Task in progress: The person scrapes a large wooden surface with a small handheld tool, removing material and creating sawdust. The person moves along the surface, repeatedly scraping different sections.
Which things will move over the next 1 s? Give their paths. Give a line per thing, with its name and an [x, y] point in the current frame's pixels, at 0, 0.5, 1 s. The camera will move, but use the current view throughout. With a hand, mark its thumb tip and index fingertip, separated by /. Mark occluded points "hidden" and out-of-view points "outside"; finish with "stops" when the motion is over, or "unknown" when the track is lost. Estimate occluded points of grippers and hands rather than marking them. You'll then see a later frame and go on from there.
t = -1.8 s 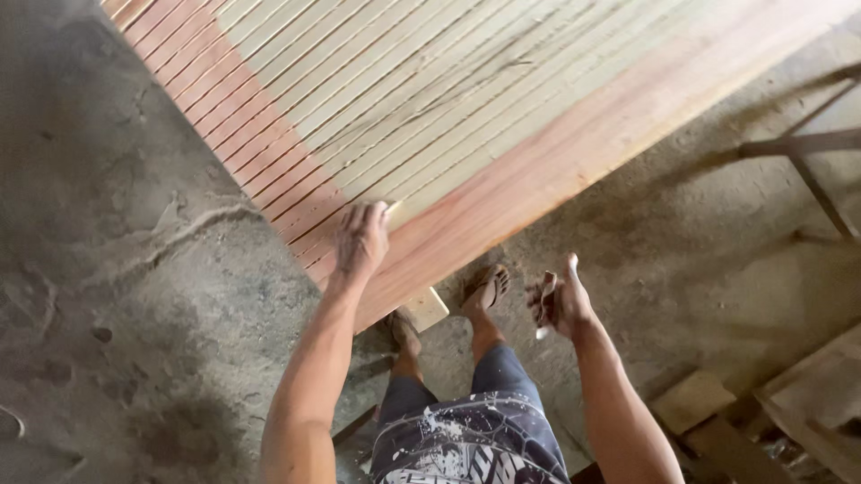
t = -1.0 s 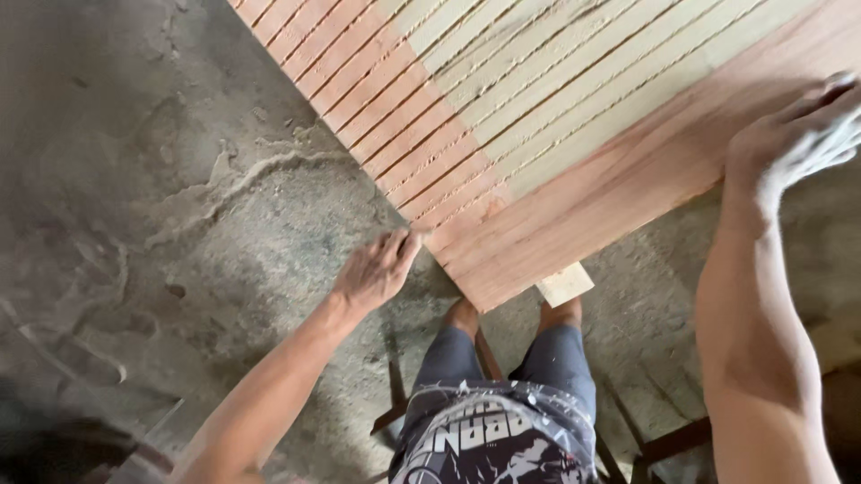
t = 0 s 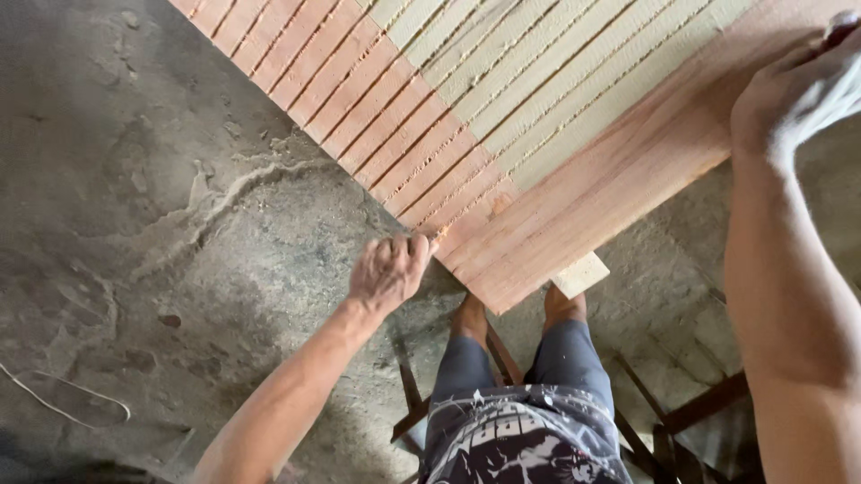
thin pale wooden scraping stick: [435, 243] [436, 238] [492, 180]
left hand: [433, 256]/[415, 257] [439, 241]/[418, 250] [493, 185]/[489, 192]
right hand: [815, 64]/[839, 37] [814, 61]/[835, 34] [828, 45]/[846, 25]

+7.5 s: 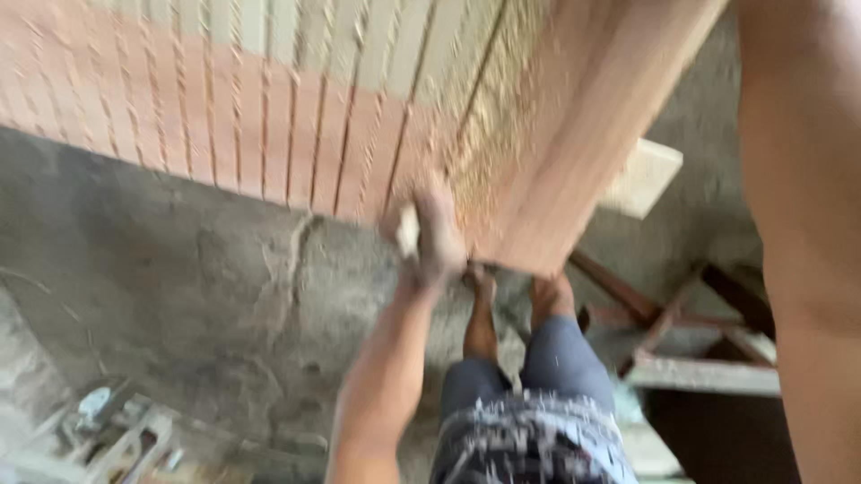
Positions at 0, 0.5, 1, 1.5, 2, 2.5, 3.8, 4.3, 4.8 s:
thin pale wooden scraping stick: [408, 229] [414, 346] [489, 302] [517, 249] [488, 116] [462, 184] [432, 207] hidden hidden
red-handled utility knife: hidden hidden hidden [527, 249] [547, 66] [496, 154] hidden hidden hidden
left hand: [431, 175]/[440, 220] [429, 272]/[435, 293] [504, 303]/[477, 288] [553, 243]/[503, 229] [480, 237]/[475, 287] [486, 227]/[490, 253] [491, 235]/[488, 263] [542, 204]/[554, 260] outside/[691, 28]

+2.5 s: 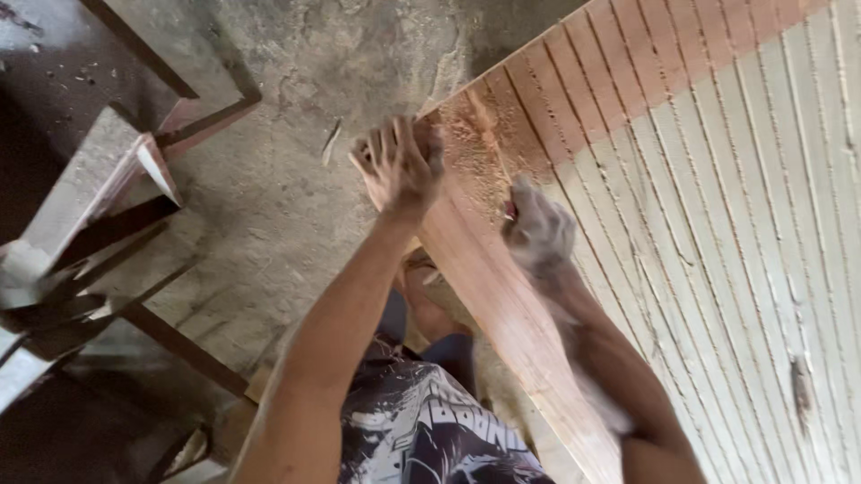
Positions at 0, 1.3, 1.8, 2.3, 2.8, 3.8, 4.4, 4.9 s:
thin pale wooden scraping stick: [506, 177] [487, 126] [645, 416] [653, 419] [619, 374] [583, 323] [567, 275] outside
red-handled utility knife: [510, 211] hidden [649, 447] [661, 452] [625, 399] [593, 351] [582, 302] outside
left hand: [433, 142]/[404, 124] [434, 148]/[402, 120] [431, 194]/[380, 175] [493, 286]/[454, 292] [514, 321]/[463, 319] [514, 318]/[464, 313] [510, 315]/[461, 308] [562, 390]/[516, 384]
right hand: [527, 210]/[524, 199] [512, 167]/[505, 159] [647, 431]/[650, 426] [656, 438]/[657, 430] [631, 401]/[630, 392] [586, 329]/[584, 318] [590, 300]/[582, 304] outside

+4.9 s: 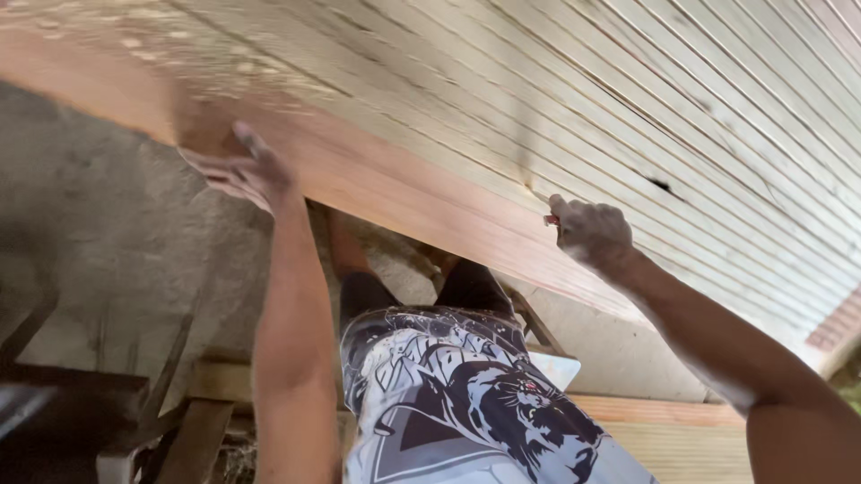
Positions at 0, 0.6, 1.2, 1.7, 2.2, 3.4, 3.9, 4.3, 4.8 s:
thin pale wooden scraping stick: [540, 198] [705, 308] [654, 398] [733, 414] [859, 373] [827, 352] [816, 338] [822, 344] [818, 350]
red-handled utility knife: [550, 221] [704, 318] [660, 419] [734, 436] outside [843, 364] [833, 351] [837, 356] [835, 360]
left hand: [233, 118]/[176, 146] [333, 185]/[292, 213] [325, 232]/[265, 256] [578, 271]/[535, 272] [667, 278]/[636, 277] [661, 312]/[643, 322] [655, 306]/[638, 311] unknown
right hand: [548, 213]/[555, 205] [708, 318]/[706, 320] [654, 416]/[653, 412] [741, 428]/[739, 424] [857, 381]/[860, 383] [844, 360]/[845, 360] [833, 351]/[833, 348] [839, 352]/[843, 355] [837, 357]/[838, 358]

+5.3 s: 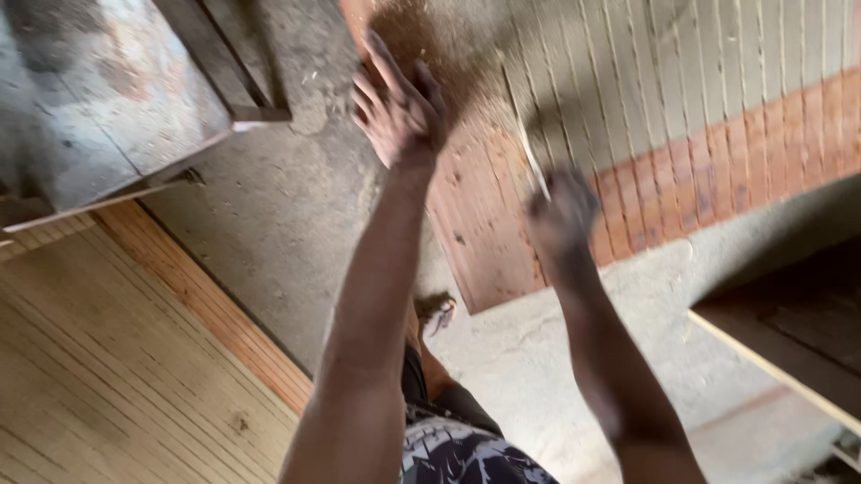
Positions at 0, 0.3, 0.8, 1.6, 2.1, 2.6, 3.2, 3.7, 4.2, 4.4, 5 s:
thin pale wooden scraping stick: [533, 161] [501, 49] outside outside outside outside outside outside hidden hidden hidden
red-handled utility knife: [538, 177] [525, 122] [499, 15] hidden hidden outside outside outside hidden hidden hidden
left hand: [416, 67]/[359, 39] [416, 59]/[359, 26] [412, 61]/[359, 24] [403, 50]/outside outside outside outside unknown
right hand: [542, 179]/[540, 179] [508, 55]/[507, 51] outside/[485, 1] outside outside outside outside outside unknown

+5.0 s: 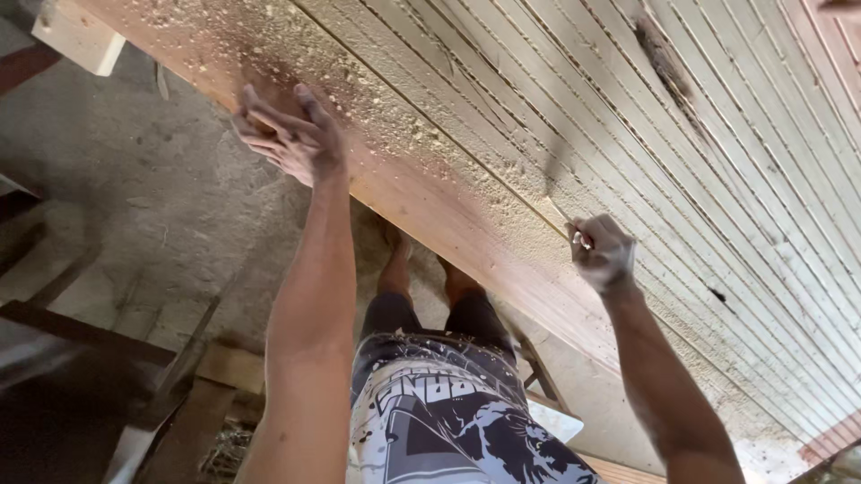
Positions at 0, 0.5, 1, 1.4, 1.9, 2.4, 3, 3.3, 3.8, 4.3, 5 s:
thin pale wooden scraping stick: [561, 215] [561, 212] [539, 195] [350, 18] outside outside outside outside outside outside outside
red-handled utility knife: [581, 241] [580, 234] [563, 219] [366, 28] outside [317, 8] outside outside outside outside hidden
left hand: [299, 90]/[248, 93] [296, 88]/[247, 95] [300, 90]/[250, 102] [299, 88]/[246, 86] [313, 99]/[250, 88] [298, 96]/[244, 85] [300, 92]/[246, 81] [283, 92]/[229, 84] outside outside outside
right hand: [573, 224]/[578, 238] [568, 213]/[564, 219] [549, 203]/[549, 209] [363, 20]/[364, 27] outside outside outside outside outside outside outside

